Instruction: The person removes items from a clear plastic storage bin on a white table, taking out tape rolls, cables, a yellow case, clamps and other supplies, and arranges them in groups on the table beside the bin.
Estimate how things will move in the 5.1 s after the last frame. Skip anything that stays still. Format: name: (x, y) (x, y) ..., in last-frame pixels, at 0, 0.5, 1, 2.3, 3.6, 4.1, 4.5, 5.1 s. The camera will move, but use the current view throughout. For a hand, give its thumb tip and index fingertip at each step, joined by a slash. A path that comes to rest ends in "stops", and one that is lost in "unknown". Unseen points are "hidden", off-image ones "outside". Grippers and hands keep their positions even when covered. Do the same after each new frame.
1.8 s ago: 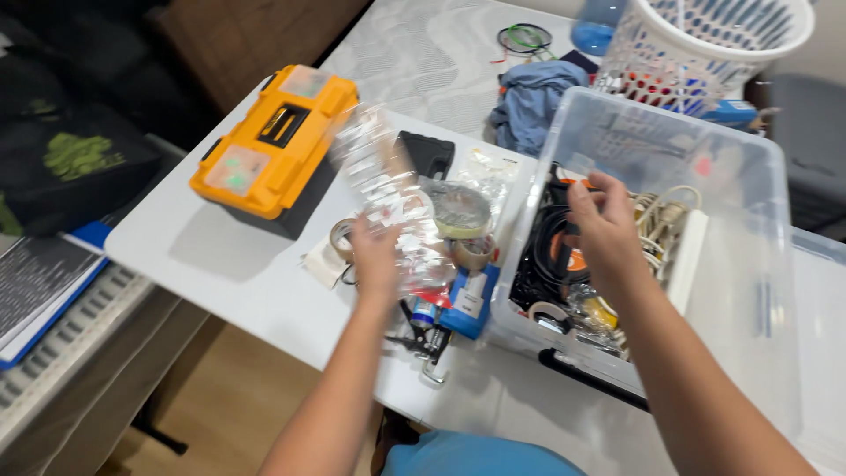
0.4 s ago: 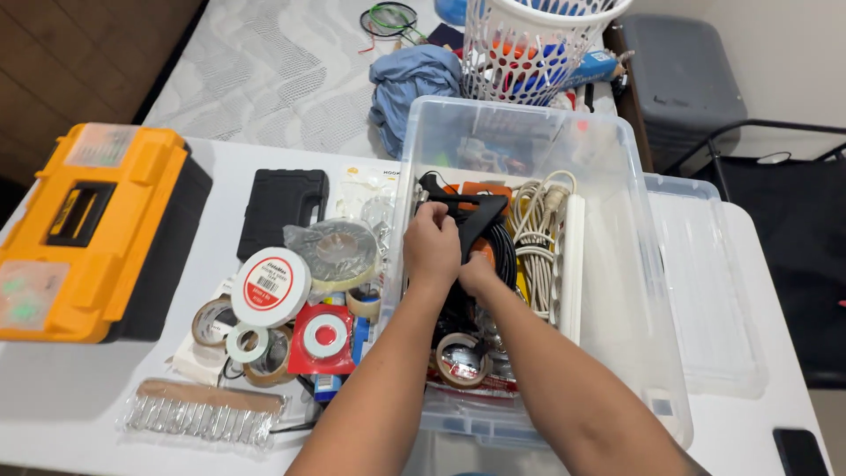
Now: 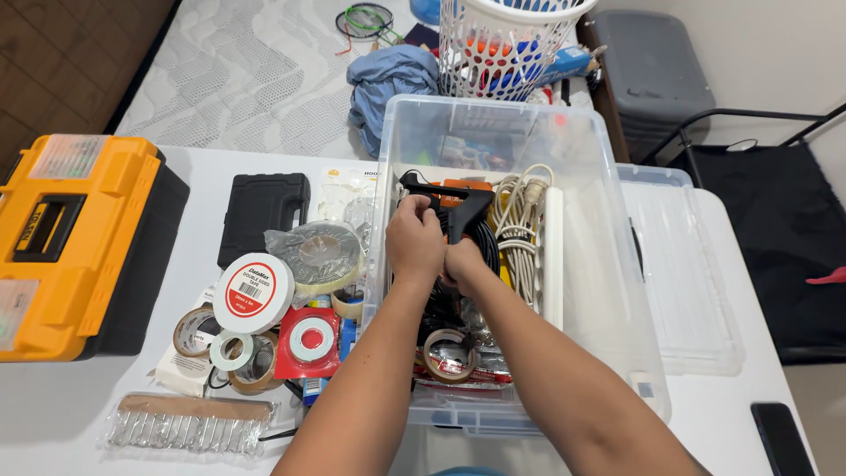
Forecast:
black angled bracket: (460, 212) (709, 96) (636, 271) (620, 297) stops
white power strip: (554, 258) (554, 258) (554, 258) (546, 287) outside (688, 282) (653, 246) (650, 277)
coiled black cable with orange label: (478, 245) (478, 245) (478, 245) (478, 245) (478, 245) (478, 245) (478, 245) (461, 260)
left hand: (428, 210)/(427, 203) (456, 233)/(449, 225) (513, 264)/(503, 255) (649, 363)/(642, 290) (746, 369)/(729, 343) (658, 339)/(653, 330) (725, 279)/(739, 267) (503, 285)/(470, 259)
right hand: (431, 244)/(440, 254) (645, 187)/(658, 181) (615, 313)/(621, 315) (582, 219)/(579, 183) outside (687, 289)/(711, 273) (651, 277)/(674, 260) (659, 251)/(692, 233)

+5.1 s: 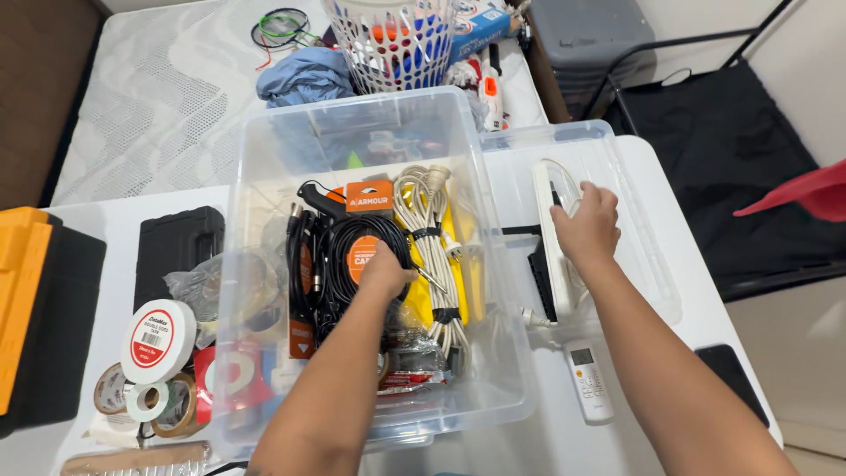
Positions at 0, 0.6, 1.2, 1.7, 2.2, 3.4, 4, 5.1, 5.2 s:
coiled black cable with orange label: (366, 259) (330, 215) (628, 151) (652, 278) (636, 291) (632, 270) stops
coiled black microphone cable with orange label: (303, 271) (303, 271) (303, 271) (303, 271) (299, 270) (329, 177) (572, 221) (639, 305) (639, 305)
left hand: (413, 275)/(381, 255) (333, 216)/(324, 207) (483, 248)/(480, 213) (371, 253)/(368, 249) (300, 273)/(288, 282) (295, 219)/(299, 203) (528, 283)/(529, 235) (458, 283)/(417, 268) (454, 285)/(418, 271)
right hand: (549, 211)/(580, 185) (321, 316)/(337, 220) (644, 221)/(675, 171) (677, 311)/(677, 305) (657, 316)/(701, 312) (475, 217)/(456, 226) (606, 249)/(613, 226) (581, 234)/(612, 212) (526, 228)/(547, 201)

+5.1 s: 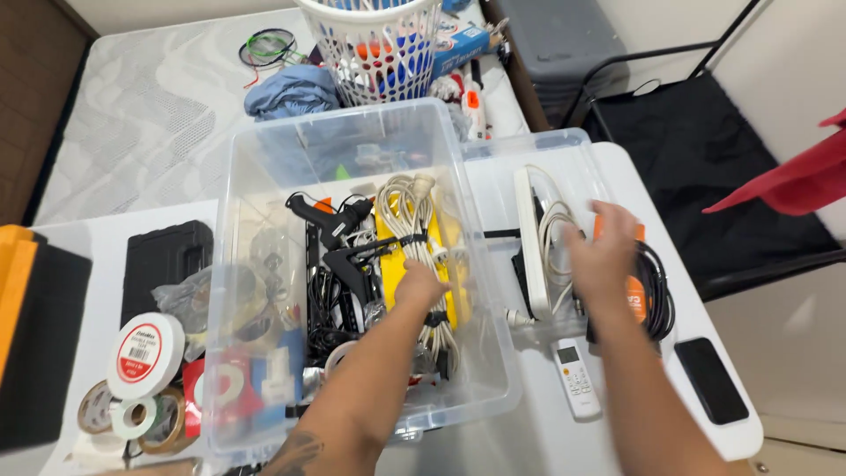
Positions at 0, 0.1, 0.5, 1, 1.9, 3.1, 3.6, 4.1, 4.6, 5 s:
bundled beige extension cord: (420, 262) (421, 260) (413, 257) (397, 235) (582, 242) (529, 223) stops
thin brown tape roll: (354, 373) (354, 373) (354, 373) (354, 373) (354, 373) (354, 321) (285, 331) (147, 440) (326, 437) (321, 442)
gray power strip in plastic wrap: (395, 352) (395, 352) (395, 352) (395, 352) (395, 352) (395, 352) (386, 344) (408, 340) (396, 337) (377, 336)
left hand: (450, 282)/(410, 269) (447, 284)/(410, 273) (417, 254)/(426, 257) (391, 232)/(388, 229) (386, 270)/(384, 255) (343, 317)/(347, 311) (288, 302)/(306, 286) (124, 433)/(132, 438) (313, 437)/(300, 426) (207, 431)/(197, 411)
right hand: (565, 226)/(593, 205) (513, 221)/(532, 194) (400, 247)/(423, 223) (377, 290)/(388, 240) (569, 269)/(588, 235) (452, 250)/(455, 218) (378, 343)/(380, 327) (408, 341)/(407, 324) (406, 337)/(401, 322) (387, 304)/(387, 307)

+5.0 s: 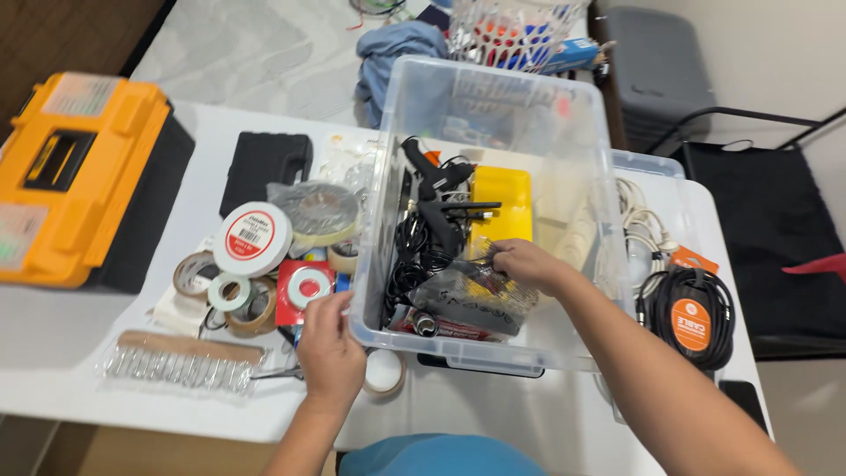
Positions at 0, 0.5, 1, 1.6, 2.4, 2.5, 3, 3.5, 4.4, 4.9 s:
gray power strip in plastic wrap: (478, 291) (533, 236) (733, 254) outside (680, 337) (646, 333) stops
small black cable bundle: (412, 278) (412, 278) (412, 278) (412, 278) (412, 278) (412, 278) (453, 293) (467, 286) (661, 259) (662, 295)
long black cable bundle: hidden hidden hidden (449, 244) (449, 244) (449, 244) (449, 244) (449, 244) (449, 244) (415, 258)
left hand: (346, 319)/(345, 298) (439, 247)/(422, 236) (651, 234)/(620, 187) (749, 366)/(692, 314) (615, 359)/(610, 333) (662, 412)/(666, 388) (451, 188)/(444, 181) (442, 174)/(439, 177) (427, 196)/(422, 192) (409, 237)/(396, 231)
right hand: (499, 265)/(494, 268) (541, 210)/(521, 207) (661, 241)/(647, 204) (720, 298)/(690, 279) (594, 297)/(601, 279) (636, 273)/(644, 258) (444, 293)/(457, 279) (447, 281)/(455, 269) (644, 269)/(659, 272) (640, 235)/(662, 229)

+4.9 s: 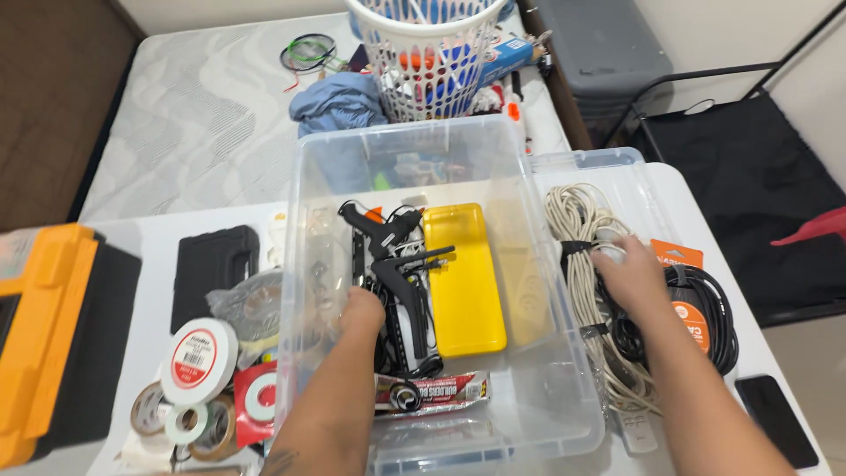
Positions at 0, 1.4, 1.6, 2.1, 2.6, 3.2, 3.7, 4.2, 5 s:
small black cable bundle: (628, 324) (616, 302) stops
long black cable bundle: (377, 324) (529, 150) (626, 199) (624, 291) stops
red and white adhesive packet: (430, 393) (430, 393) (430, 393) (430, 393) (442, 376) (419, 229) (427, 211) (581, 305) (567, 303)
left hand: (367, 302)/(355, 298) (422, 241)/(386, 203) (391, 233)/(363, 205) (400, 279)/(396, 280) (405, 407)/(408, 386) (419, 254)/(422, 243) (390, 240)/(432, 235) (424, 264)/(423, 261) (357, 243)/(351, 243)
right hand: (594, 255)/(618, 241) (508, 200)/(530, 184) (611, 234)/(650, 197) (585, 219)/(613, 193) (444, 244)/(454, 228) (450, 219)/(455, 218) (438, 248)/(433, 236) (583, 333)/(582, 325) (414, 244)/(426, 244)

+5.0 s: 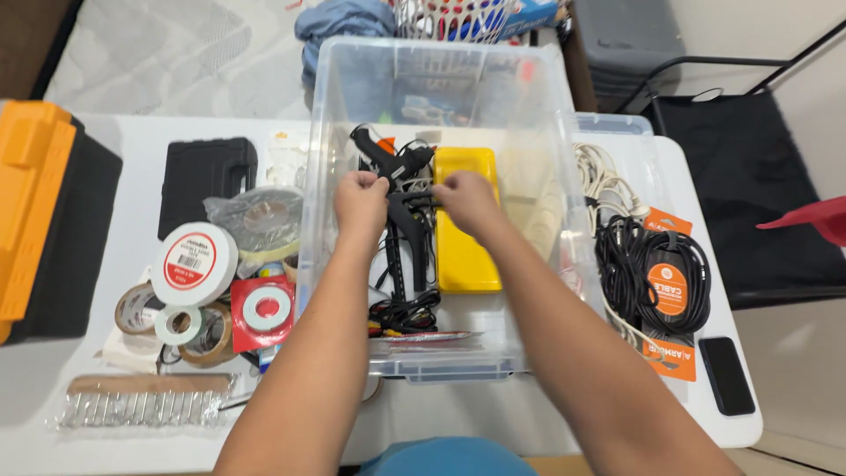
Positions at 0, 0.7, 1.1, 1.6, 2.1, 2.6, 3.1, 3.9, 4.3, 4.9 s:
black angled bracket: (407, 218) (409, 224) (404, 218) (524, 91) (598, 235) (601, 214) stops
small black adapter: hidden hidden hidden hidden hidden (552, 456) (552, 456) (541, 450) (645, 453) hidden
left hand: (384, 181)/(376, 181) (384, 179)/(379, 178) (378, 179)/(373, 178) (371, 185)/(365, 182) (373, 188)/(367, 184) (393, 184)/(388, 180) (394, 178)/(388, 171) (417, 173)/(408, 165) (402, 179)/(391, 167) (401, 189)/(392, 181)
right hand: (437, 191)/(447, 195) (406, 258)/(422, 246) (414, 240)/(422, 240) (555, 149)/(560, 127) (612, 261)/(622, 252) (605, 181)/(609, 179) (434, 196)/(434, 183) (542, 445)/(554, 451) (651, 447)/(652, 447) (576, 217)/(582, 204)

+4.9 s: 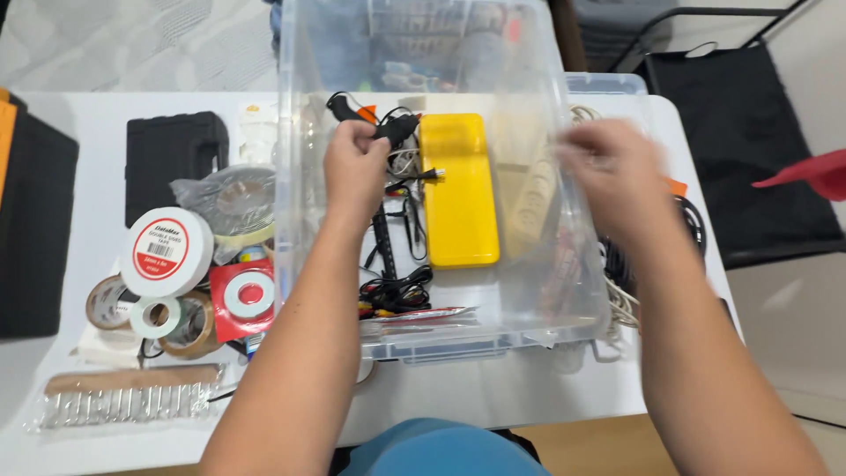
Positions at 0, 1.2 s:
left hand: (381, 145)/(371, 137) (368, 130)/(359, 126)
right hand: (570, 167)/(575, 153) (409, 318)/(409, 315)

